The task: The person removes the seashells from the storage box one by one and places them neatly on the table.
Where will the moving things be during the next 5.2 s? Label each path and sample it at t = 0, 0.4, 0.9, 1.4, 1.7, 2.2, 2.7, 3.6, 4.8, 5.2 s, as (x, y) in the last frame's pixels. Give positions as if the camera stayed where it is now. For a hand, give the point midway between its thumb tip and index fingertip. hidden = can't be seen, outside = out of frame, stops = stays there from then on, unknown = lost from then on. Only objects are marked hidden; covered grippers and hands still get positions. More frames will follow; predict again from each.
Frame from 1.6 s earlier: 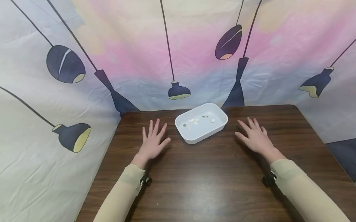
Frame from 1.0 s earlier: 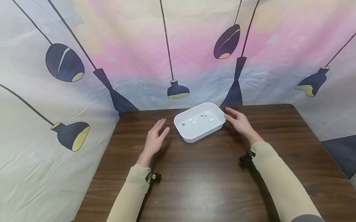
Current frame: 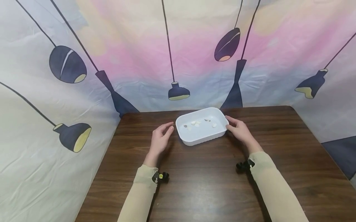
left hand: (168, 125) (171, 125) (173, 126) (174, 127) (176, 125) (192, 125) (192, 125) (192, 127) stops
right hand: (222, 120) (224, 125) (224, 130) stops

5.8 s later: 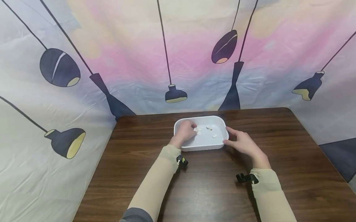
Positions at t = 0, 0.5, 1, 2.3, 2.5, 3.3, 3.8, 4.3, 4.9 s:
white seashell: (196, 129) (197, 126) (202, 129) (219, 160) (220, 161) (221, 163) stops
left hand: (192, 130) (194, 126) (198, 129) (216, 162) (217, 164) (219, 166) stops

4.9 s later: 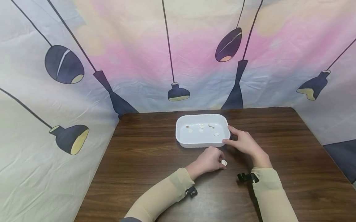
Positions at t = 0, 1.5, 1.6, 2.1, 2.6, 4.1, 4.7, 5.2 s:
left hand: (221, 165) (220, 162) (218, 161) (211, 149) (202, 136) (197, 129) (200, 128) (200, 129)

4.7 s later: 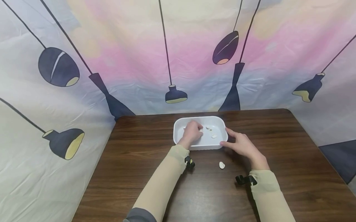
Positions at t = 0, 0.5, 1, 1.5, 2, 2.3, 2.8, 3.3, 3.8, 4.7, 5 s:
white seashell: (201, 129) (201, 129) (201, 130) (201, 130) (202, 130) (202, 129) (203, 126) (205, 124) (207, 128) (209, 142) (211, 148)
left hand: (198, 131) (198, 131) (198, 132) (198, 131) (199, 130) (200, 129) (201, 125) (203, 123) (204, 128) (207, 143) (208, 149)

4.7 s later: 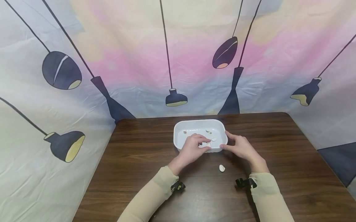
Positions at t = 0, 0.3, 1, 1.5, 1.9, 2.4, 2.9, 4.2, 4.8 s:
white seashell: (209, 144) (211, 150) (213, 157) (214, 164) (214, 168) stops
left hand: (207, 145) (208, 151) (210, 158) (211, 166) (212, 171) stops

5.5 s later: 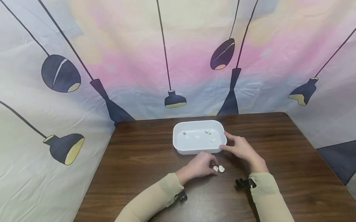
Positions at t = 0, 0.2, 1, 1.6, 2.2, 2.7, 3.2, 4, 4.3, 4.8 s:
left hand: (213, 171) (213, 171) (211, 167) (205, 156) (196, 146) (191, 140) (185, 135) (194, 136) stops

